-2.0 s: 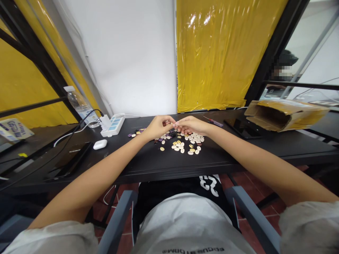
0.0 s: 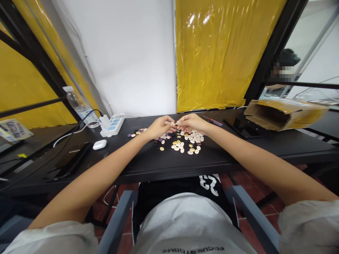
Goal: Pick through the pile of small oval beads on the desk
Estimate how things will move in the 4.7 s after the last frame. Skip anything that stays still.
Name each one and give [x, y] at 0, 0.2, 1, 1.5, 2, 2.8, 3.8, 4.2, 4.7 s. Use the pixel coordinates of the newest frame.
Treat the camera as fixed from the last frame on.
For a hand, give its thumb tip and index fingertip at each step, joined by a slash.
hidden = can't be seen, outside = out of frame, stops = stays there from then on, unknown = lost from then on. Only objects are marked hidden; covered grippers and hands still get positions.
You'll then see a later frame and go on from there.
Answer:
small pale oval bead: [173, 124] [173, 125] [174, 125] [174, 125] [175, 126] [175, 129] [175, 127] [166, 118] hidden
left hand: [174, 125]/[174, 124] [175, 125]/[175, 125] [175, 127]/[175, 124] [176, 127]/[175, 125] [177, 127]/[176, 125] [177, 131]/[175, 128] [177, 128]/[176, 126] [167, 119]/[168, 121] [147, 126]/[147, 126]

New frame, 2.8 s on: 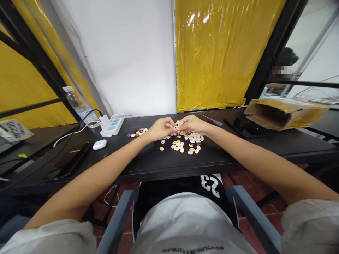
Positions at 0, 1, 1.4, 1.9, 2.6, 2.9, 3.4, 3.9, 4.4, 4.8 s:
small pale oval bead: [175, 128] [175, 127] [166, 117] hidden hidden hidden hidden hidden hidden hidden
left hand: [177, 131]/[175, 128] [177, 128]/[176, 126] [167, 119]/[168, 120] [147, 126]/[147, 126] [152, 125]/[156, 123] [154, 127]/[159, 127] [154, 127]/[159, 128] [159, 122]/[161, 122] [164, 125]/[167, 125] [168, 125]/[168, 128]
right hand: [176, 130]/[179, 130] [176, 127]/[177, 128] [175, 123]/[178, 126] [180, 124]/[181, 123] [177, 130]/[174, 127] [178, 130]/[174, 128] [184, 132]/[176, 129] [183, 128]/[177, 127] [179, 128]/[176, 126] [177, 130]/[176, 132]

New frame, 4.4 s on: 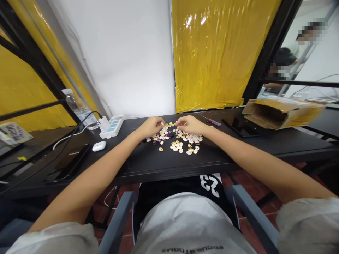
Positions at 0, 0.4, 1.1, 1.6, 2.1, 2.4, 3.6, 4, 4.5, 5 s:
left hand: [163, 126]/[166, 126] [167, 125]/[167, 128] [167, 127]/[169, 127] [166, 127]/[169, 127] [167, 126]/[172, 128] [171, 128]/[172, 131] [172, 129]/[172, 132] [172, 127]/[172, 131] [174, 126]/[174, 129] [175, 125]/[175, 129]

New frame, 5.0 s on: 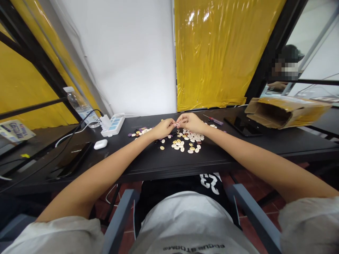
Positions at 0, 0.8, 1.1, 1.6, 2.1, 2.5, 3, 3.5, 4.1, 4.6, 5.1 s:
left hand: [176, 124]/[176, 128] [177, 133]/[178, 134] [177, 133]/[179, 135] [179, 130]/[179, 134] [175, 124]/[176, 127] [176, 124]/[177, 127] [176, 125]/[175, 128] [177, 121]/[176, 124] [172, 121]/[173, 117] [174, 122]/[175, 120] [174, 124]/[177, 121]

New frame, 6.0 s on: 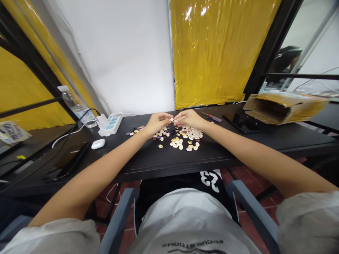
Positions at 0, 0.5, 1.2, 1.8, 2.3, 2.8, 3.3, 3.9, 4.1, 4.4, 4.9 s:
left hand: [172, 121]/[174, 118] [171, 120]/[174, 118] [174, 122]/[174, 120] [176, 123]/[174, 122] [173, 125]/[176, 126] [174, 128]/[183, 132] [177, 126]/[180, 130] [179, 128]/[180, 130] [179, 128]/[179, 130] [176, 121]/[177, 125] [176, 118]/[176, 124]
right hand: [174, 125]/[174, 121] [175, 124]/[175, 122] [176, 118]/[175, 119] [176, 120]/[175, 118] [177, 123]/[178, 124] [183, 123]/[179, 124] [182, 122]/[181, 125] [182, 121]/[180, 123] [182, 120]/[181, 122] [180, 119]/[180, 121] [176, 120]/[177, 121]

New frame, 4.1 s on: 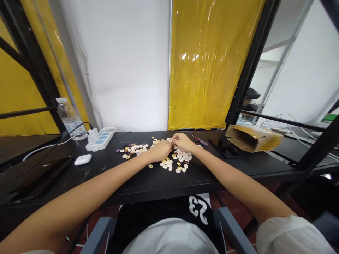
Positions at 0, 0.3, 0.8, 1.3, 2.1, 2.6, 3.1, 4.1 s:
left hand: [171, 149]/[171, 151] [169, 142]/[169, 146] [169, 139]/[168, 145] [168, 139]/[168, 144] [166, 139]/[166, 143] [168, 134]/[168, 138] [164, 129]/[168, 130] [164, 130]/[162, 130]
right hand: [175, 141]/[173, 143] [172, 141]/[172, 142] [169, 141]/[169, 142] [170, 142]/[170, 143] [168, 142]/[169, 144] [167, 139]/[168, 139] [170, 135]/[171, 135] [166, 132]/[167, 133]

